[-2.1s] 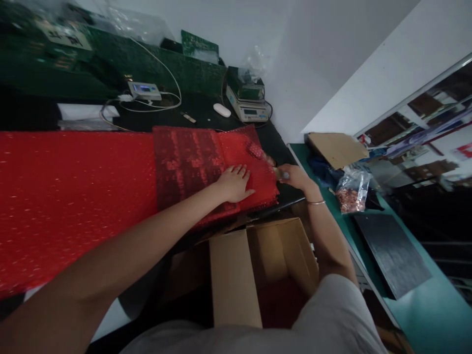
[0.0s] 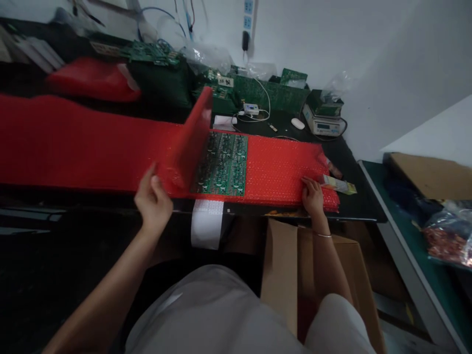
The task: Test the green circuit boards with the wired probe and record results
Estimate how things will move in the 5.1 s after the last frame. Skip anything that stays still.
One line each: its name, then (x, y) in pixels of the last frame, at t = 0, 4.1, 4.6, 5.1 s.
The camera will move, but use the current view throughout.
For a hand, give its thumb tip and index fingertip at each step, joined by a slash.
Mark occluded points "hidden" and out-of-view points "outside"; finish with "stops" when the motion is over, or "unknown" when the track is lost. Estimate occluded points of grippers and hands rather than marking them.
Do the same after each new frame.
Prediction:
red bubble wrap sheet: (151, 157) (45, 151) stops
left hand: (155, 180)/(155, 162) outside unknown

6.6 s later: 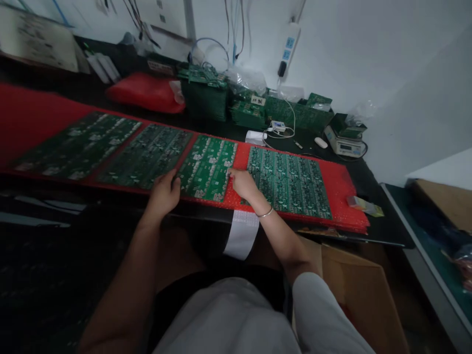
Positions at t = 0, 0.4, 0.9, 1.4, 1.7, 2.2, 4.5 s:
green circuit board panel: (206, 168) (208, 167) (234, 159) (225, 166) (224, 168) (232, 176) (232, 176)
green circuit board panel: (145, 156) (145, 156) (145, 156) (145, 156) (145, 156) (145, 155) (190, 170)
left hand: (179, 179)/(179, 170) (177, 177)/(180, 170) (225, 180)/(231, 156) (215, 184)/(195, 167) (214, 183)/(197, 168) (179, 157)/(168, 151) (140, 151)/(123, 148)
right hand: (235, 175)/(225, 172) (233, 178)/(227, 174) (251, 150)/(241, 149) (219, 174)/(230, 163) (214, 177)/(228, 163) (221, 181)/(232, 168) (228, 183)/(237, 171)

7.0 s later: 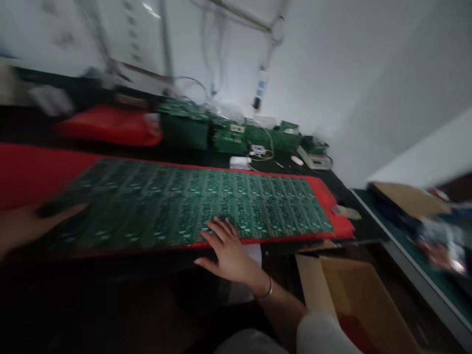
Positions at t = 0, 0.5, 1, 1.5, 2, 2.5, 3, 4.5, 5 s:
wired test probe: hidden (303, 171) (311, 152) (314, 166) (309, 181) (312, 184) stops
right hand: (197, 259)/(201, 230) (302, 169)/(303, 170) (313, 152)/(311, 155) (315, 162)/(312, 166) (313, 173)/(313, 178) (315, 181)/(315, 180) stops

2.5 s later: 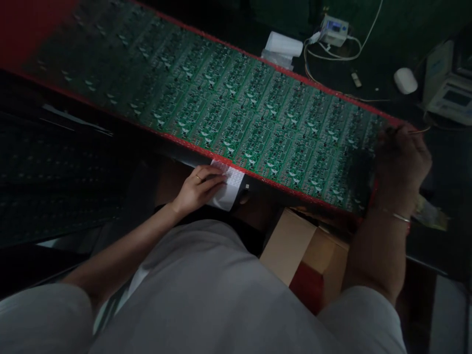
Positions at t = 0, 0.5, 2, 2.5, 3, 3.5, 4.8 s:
wired test probe: (383, 138) (388, 133) (384, 139) (384, 140) (385, 139) (385, 141) (423, 130)
left hand: (222, 184)/(227, 179) (224, 182)/(225, 182) (221, 183)/(223, 180) (223, 189)/(229, 188) (226, 191)/(239, 189) (226, 188)/(234, 181) unknown
right hand: (398, 133)/(398, 131) (403, 131)/(398, 130) (398, 136)/(392, 138) (399, 134)/(394, 138) (399, 135)/(394, 139) (401, 135)/(395, 138) (434, 125)/(437, 124)

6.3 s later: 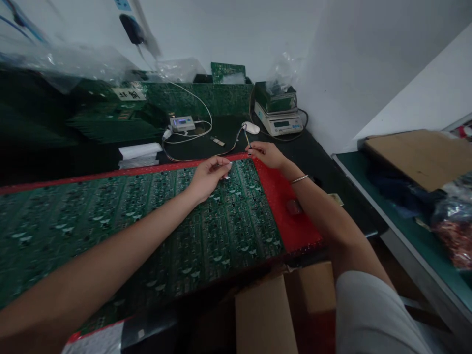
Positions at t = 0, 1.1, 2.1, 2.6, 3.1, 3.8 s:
wired test probe: (249, 147) (248, 148) (236, 145) stops
left hand: (235, 165)/(230, 165) (243, 167)/(243, 166) (221, 168)/(217, 157) (224, 174)/(225, 166) (225, 172)/(228, 169) (225, 173)/(231, 170)
right hand: (248, 152)/(246, 153) (248, 152)/(245, 153) (232, 149)/(231, 149) stops

